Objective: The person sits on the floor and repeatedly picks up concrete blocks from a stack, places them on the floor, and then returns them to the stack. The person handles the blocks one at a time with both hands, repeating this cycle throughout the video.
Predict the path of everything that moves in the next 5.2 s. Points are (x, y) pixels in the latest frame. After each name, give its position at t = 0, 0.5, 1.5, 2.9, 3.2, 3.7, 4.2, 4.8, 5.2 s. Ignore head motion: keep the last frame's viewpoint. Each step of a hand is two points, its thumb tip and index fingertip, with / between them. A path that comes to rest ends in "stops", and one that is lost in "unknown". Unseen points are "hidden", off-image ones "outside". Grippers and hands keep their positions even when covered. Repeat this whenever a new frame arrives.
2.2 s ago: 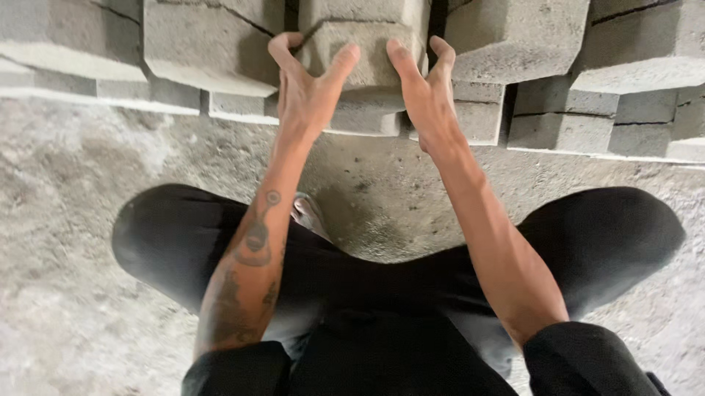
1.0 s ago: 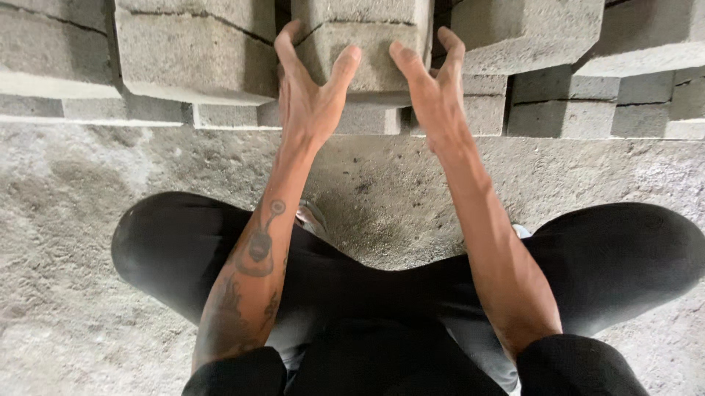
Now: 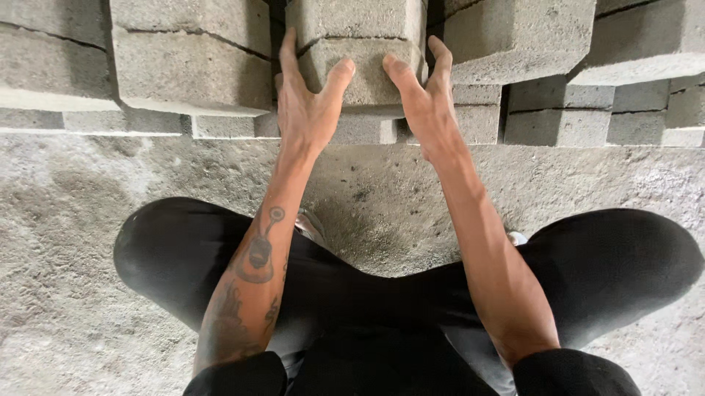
left hand: (346, 64)/(288, 26) (342, 62)/(285, 28) (340, 60)/(288, 28) (306, 45)/(295, 25) (329, 47)/(301, 19) (603, 5)/(614, 3) (627, 106)/(617, 79) (557, 150)/(550, 128) (568, 175)/(561, 150)
right hand: (389, 60)/(431, 37) (387, 58)/(427, 34) (390, 62)/(430, 38) (387, 64)/(434, 42) (411, 79)/(447, 57) (516, 116)/(520, 86) (572, 148)/(559, 118) (553, 167)/(545, 142) (569, 167)/(569, 142)

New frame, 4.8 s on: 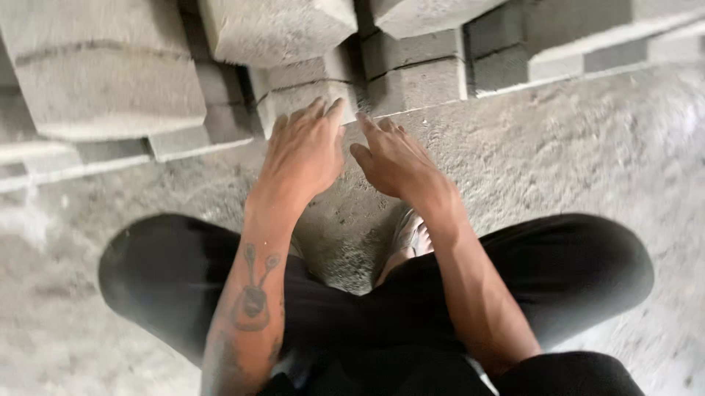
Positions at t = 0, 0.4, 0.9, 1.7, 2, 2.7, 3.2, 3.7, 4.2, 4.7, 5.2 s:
hexagonal concrete block: (432, 13) (432, 13) (432, 13) (432, 13) (432, 13) (583, 7) (576, 28) (436, 68) (312, 62) (294, 60) (294, 61)
left hand: (335, 128)/(340, 103) (339, 155)/(346, 126) (424, 173)/(433, 134) (586, 47)/(562, 28) outside outside (669, 2)/outside (487, 93)/(379, 59) (278, 77)/(214, 56) (242, 63)/(181, 40) (241, 59)/(193, 38)
right hand: (355, 145)/(358, 116) (367, 142)/(377, 111) (506, 159)/(500, 156) (595, 48)/(595, 40) outside outside outside (529, 66)/(532, 22) (341, 71)/(379, 31) (300, 64)/(347, 23) (291, 58)/(351, 14)

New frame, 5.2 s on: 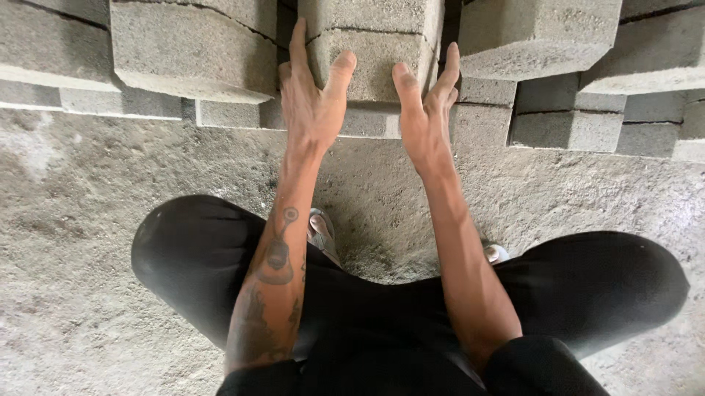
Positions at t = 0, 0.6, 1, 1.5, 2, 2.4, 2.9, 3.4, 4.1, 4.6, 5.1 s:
left hand: (346, 55)/(299, 20) (339, 45)/(299, 21) (339, 49)/(303, 16) (344, 50)/(304, 26) (345, 57)/(301, 31) (345, 51)/(304, 24) (346, 52)/(308, 26) (349, 50)/(347, 65) (336, 45)/(330, 17) (278, 55)/(308, 27) (301, 34)/(298, 27)
right hand: (402, 69)/(455, 43) (397, 64)/(448, 42) (404, 68)/(453, 46) (415, 70)/(445, 52) (415, 80)/(449, 51) (417, 73)/(442, 44) (418, 76)/(452, 41) (420, 77)/(451, 42) (418, 76)/(453, 46) (417, 71)/(449, 40) (418, 65)/(455, 49)

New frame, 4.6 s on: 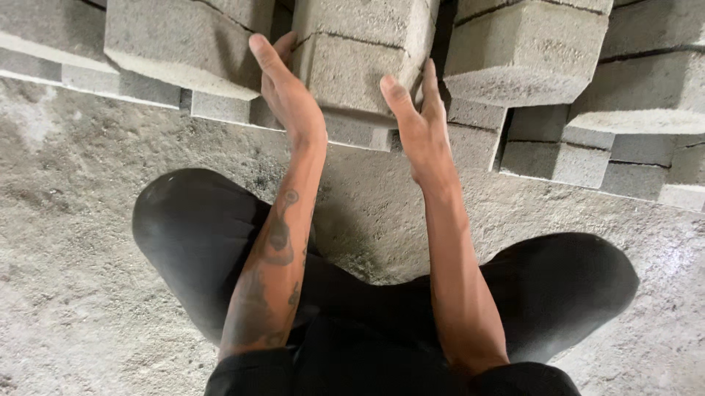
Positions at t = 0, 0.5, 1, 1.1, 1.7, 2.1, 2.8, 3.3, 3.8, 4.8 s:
left hand: (254, 50)/(297, 30) (283, 34)/(289, 30) (321, 42)/(300, 23) (320, 40)/(300, 22) (324, 37)/(298, 20) (323, 35)/(298, 19) (323, 25)/(299, 11) (443, 68)/(453, 47) (666, 167)/(611, 130) (560, 190)/(554, 200)
right hand: (388, 81)/(431, 58) (389, 75)/(437, 68) (382, 77)/(438, 52) (382, 77)/(435, 52) (386, 75)/(435, 59) (383, 73)/(433, 58) (389, 61)/(431, 56) (459, 139)/(473, 115) (618, 210)/(615, 190) (586, 209)/(587, 189)

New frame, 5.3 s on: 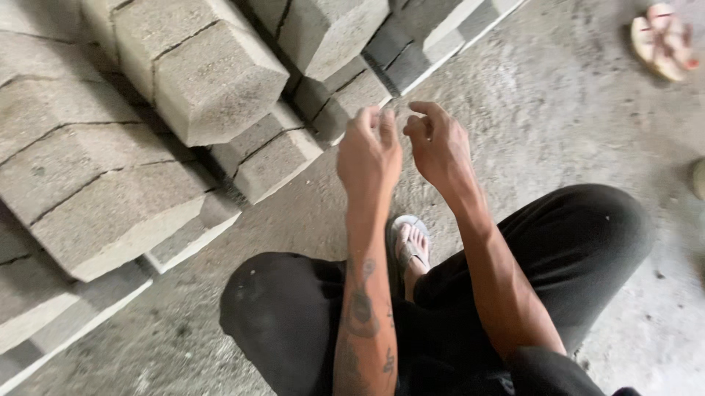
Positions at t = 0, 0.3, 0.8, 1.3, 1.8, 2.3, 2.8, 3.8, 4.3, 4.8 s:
hexagonal concrete block: (331, 31) (331, 31) (331, 31) (331, 31) (331, 31) outside (426, 30) (265, 126) (249, 124) (244, 118)
left hand: (389, 113)/(380, 113) (443, 127)/(437, 127) (434, 98)/(430, 96) (373, 42)/(353, 57) outside outside outside/(380, 34) (246, 140)/(192, 150) (223, 137)/(173, 141) (215, 131)/(176, 136)
right hand: (411, 120)/(408, 107) (440, 145)/(443, 127) (426, 124)/(432, 103) (429, 27)/(416, 25) outside outside outside (295, 113)/(306, 73) (274, 109)/(289, 67) (265, 102)/(287, 71)

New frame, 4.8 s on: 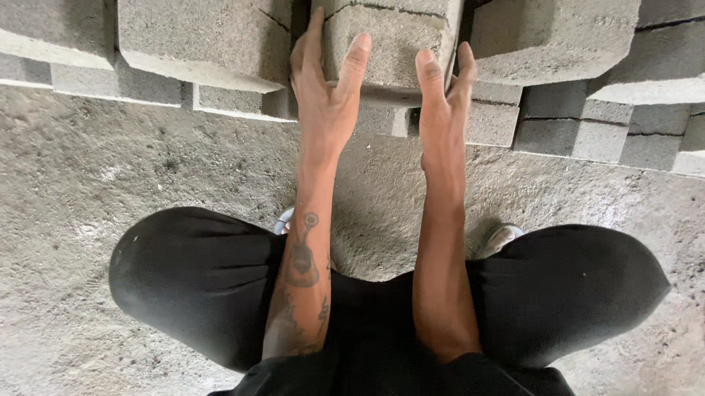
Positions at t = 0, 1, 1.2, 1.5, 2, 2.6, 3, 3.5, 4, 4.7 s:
hexagonal concrete block: (388, 48) (385, 48) (386, 47) (385, 42) (385, 46) (381, 51) (526, 43) stops
left hand: (360, 40)/(318, 8) (363, 38)/(325, 7) (369, 40)/(325, 10) (368, 47)/(330, 11) (364, 51)/(328, 13) (364, 34)/(324, 9) (371, 32)/(333, 10) (546, 114)/(531, 118) (579, 151)/(558, 157) (576, 133)/(562, 141)
right hand: (428, 57)/(466, 42) (439, 53)/(471, 43) (444, 64)/(472, 49) (462, 72)/(466, 44) (441, 63)/(478, 35) (439, 57)/(477, 35) (491, 76)/(510, 50) (561, 127)/(553, 105) (594, 152)/(573, 130) (571, 136)/(570, 114)

